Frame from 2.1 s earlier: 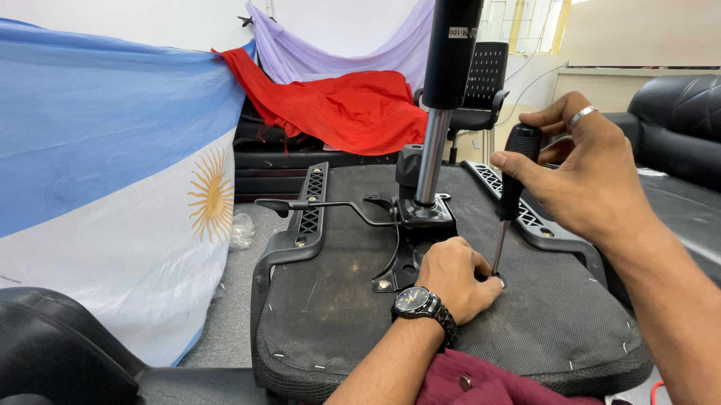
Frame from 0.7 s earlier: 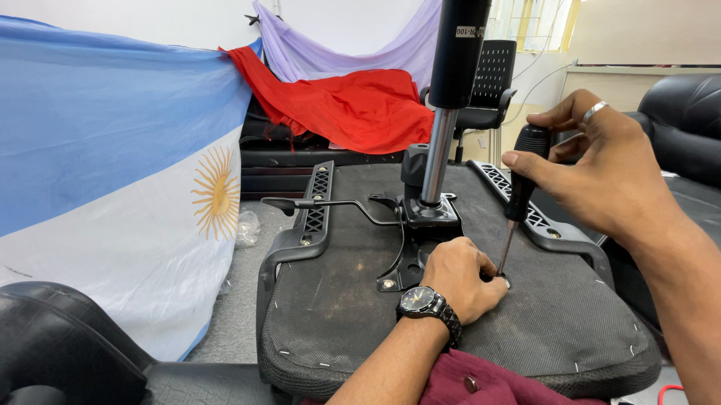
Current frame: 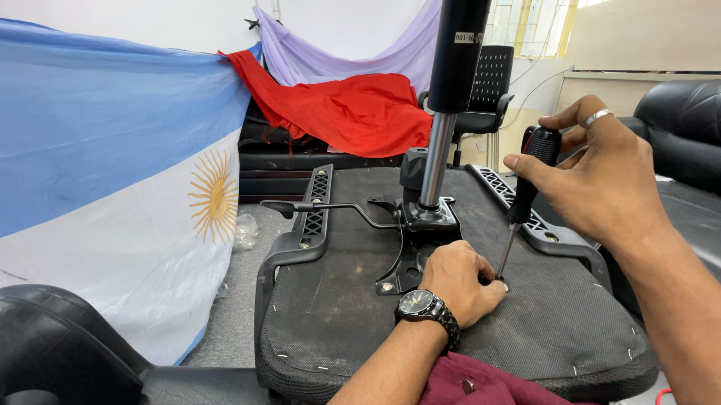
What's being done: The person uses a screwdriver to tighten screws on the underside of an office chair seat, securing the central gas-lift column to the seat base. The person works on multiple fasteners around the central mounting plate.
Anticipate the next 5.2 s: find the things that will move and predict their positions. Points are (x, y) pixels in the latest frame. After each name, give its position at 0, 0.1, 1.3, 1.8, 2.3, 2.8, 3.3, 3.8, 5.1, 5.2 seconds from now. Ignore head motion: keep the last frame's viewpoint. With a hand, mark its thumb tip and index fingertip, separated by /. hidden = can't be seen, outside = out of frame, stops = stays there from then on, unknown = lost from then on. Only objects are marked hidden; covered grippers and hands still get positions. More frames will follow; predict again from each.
right hand: (518, 165)/(556, 133) (517, 163)/(537, 127) (509, 178)/(547, 140) (509, 173)/(537, 134) (511, 172)/(539, 136) (517, 164)/(536, 129) (531, 153)/(536, 128) (531, 161)/(552, 127) (522, 171)/(548, 139) (523, 165)/(536, 130)

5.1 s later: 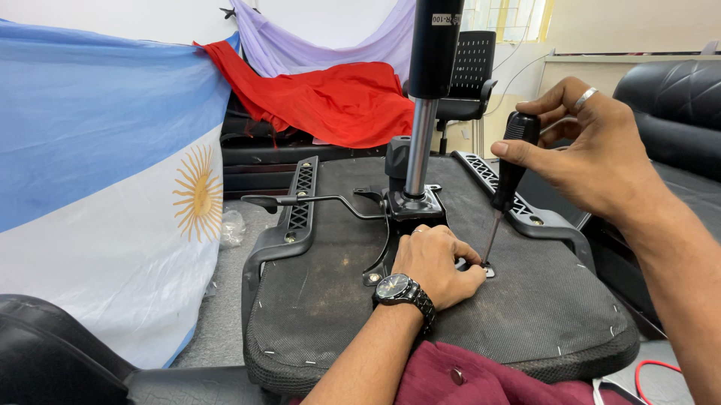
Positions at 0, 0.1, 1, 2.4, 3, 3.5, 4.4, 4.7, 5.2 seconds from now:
black-handled screwdriver: (506, 187) (502, 186) (496, 188) (511, 191) (510, 191) (564, 178) (502, 254) (494, 252) (517, 245)
left hand: (479, 275)/(474, 263) (479, 273)/(475, 262) (480, 276)/(474, 267) (480, 278)/(476, 267) (482, 279)/(475, 270) (492, 282)/(448, 262) (474, 278)/(458, 223) (487, 278)/(475, 223) (462, 258)/(468, 227)
right hand: (505, 156)/(530, 122) (505, 149)/(517, 113) (495, 150)/(508, 117) (535, 166)/(535, 125) (511, 169)/(533, 130) (586, 124)/(603, 95) (454, 264)/(470, 266) (461, 266)/(470, 268) (464, 248)/(483, 246)

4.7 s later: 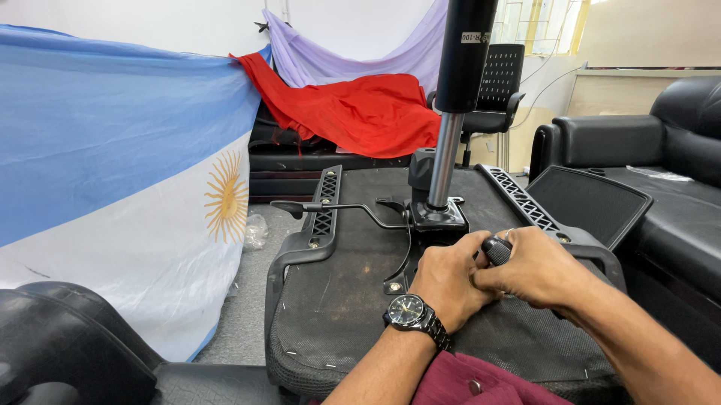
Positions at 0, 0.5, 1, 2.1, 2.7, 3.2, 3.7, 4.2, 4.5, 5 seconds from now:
black-handled screwdriver: (513, 264) (536, 259) (591, 255) (568, 268) (561, 262) (551, 262) (510, 250) (526, 253) (526, 237) (495, 220)
brass-coloured screw: hidden (484, 264) (524, 225) (499, 264) (491, 259) (470, 250) (444, 240) (440, 223) (405, 221) (407, 226)
left hand: (505, 291)/(494, 235) (480, 269)/(487, 239) (458, 262)/(454, 258) (392, 235)/(397, 240) (398, 239)/(403, 242) (399, 241)/(404, 243) (454, 254)/(450, 226) (428, 232)/(425, 220) (406, 222)/(402, 210) (405, 228)/(399, 218)
right hand: (478, 277)/(487, 280) (482, 259)/(502, 258) (528, 220)/(538, 232) (506, 268)/(499, 266) (497, 263)/(488, 257) (488, 260)/(489, 259) (448, 243)/(460, 242) (454, 221)/(467, 223) (462, 200)/(469, 196) (437, 190)/(443, 169)

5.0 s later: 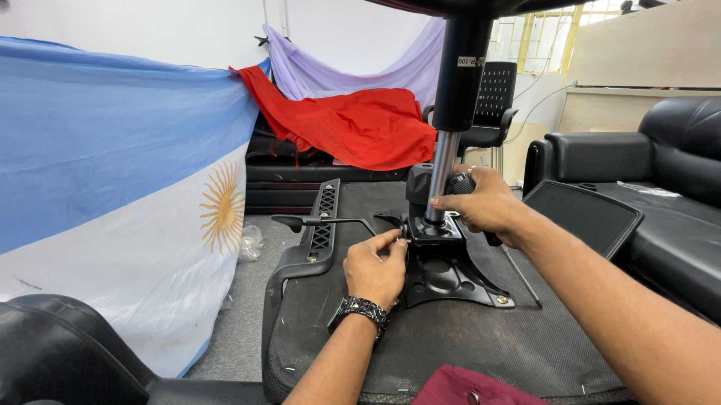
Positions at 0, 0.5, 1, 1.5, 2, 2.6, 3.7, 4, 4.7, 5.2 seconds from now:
black-handled screwdriver: (490, 234) (492, 235) (497, 232) (496, 222) (495, 215) (510, 226) (498, 224) (493, 222) (490, 223) (493, 213)
brass-coloured screw: (403, 240) (404, 239) (406, 232) (409, 223) (405, 219) (443, 188) (447, 205) stops
left hand: (402, 242)/(396, 231) (399, 242)/(396, 235) (399, 237)/(396, 233) (405, 232)/(403, 228) (406, 228)/(401, 226) (442, 204)/(424, 172) (442, 207)/(423, 197) (443, 210)/(424, 201) (444, 210)/(423, 198) (441, 206)/(419, 202)
right hand: (433, 204)/(439, 183) (431, 201)/(434, 188) (434, 187)/(437, 181) (433, 181)/(436, 179) (432, 181)/(433, 177) (449, 199)/(454, 196) (445, 205)/(460, 209) (442, 205)/(456, 207) (440, 204)/(461, 207) (475, 187)/(477, 170)

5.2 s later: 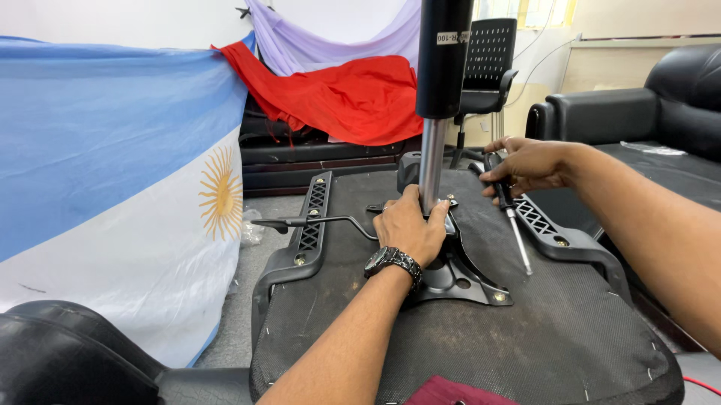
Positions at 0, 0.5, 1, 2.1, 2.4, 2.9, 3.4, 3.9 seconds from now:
black-handled screwdriver: (506, 202) (494, 137) (485, 137) (468, 138) stops
right hand: (486, 175)/(489, 154) (490, 109)/(528, 78) (480, 112)/(512, 80) (457, 116)/(483, 76) (462, 115)/(481, 79) (456, 110)/(477, 82) (456, 108)/(482, 83) (457, 108)/(486, 83)

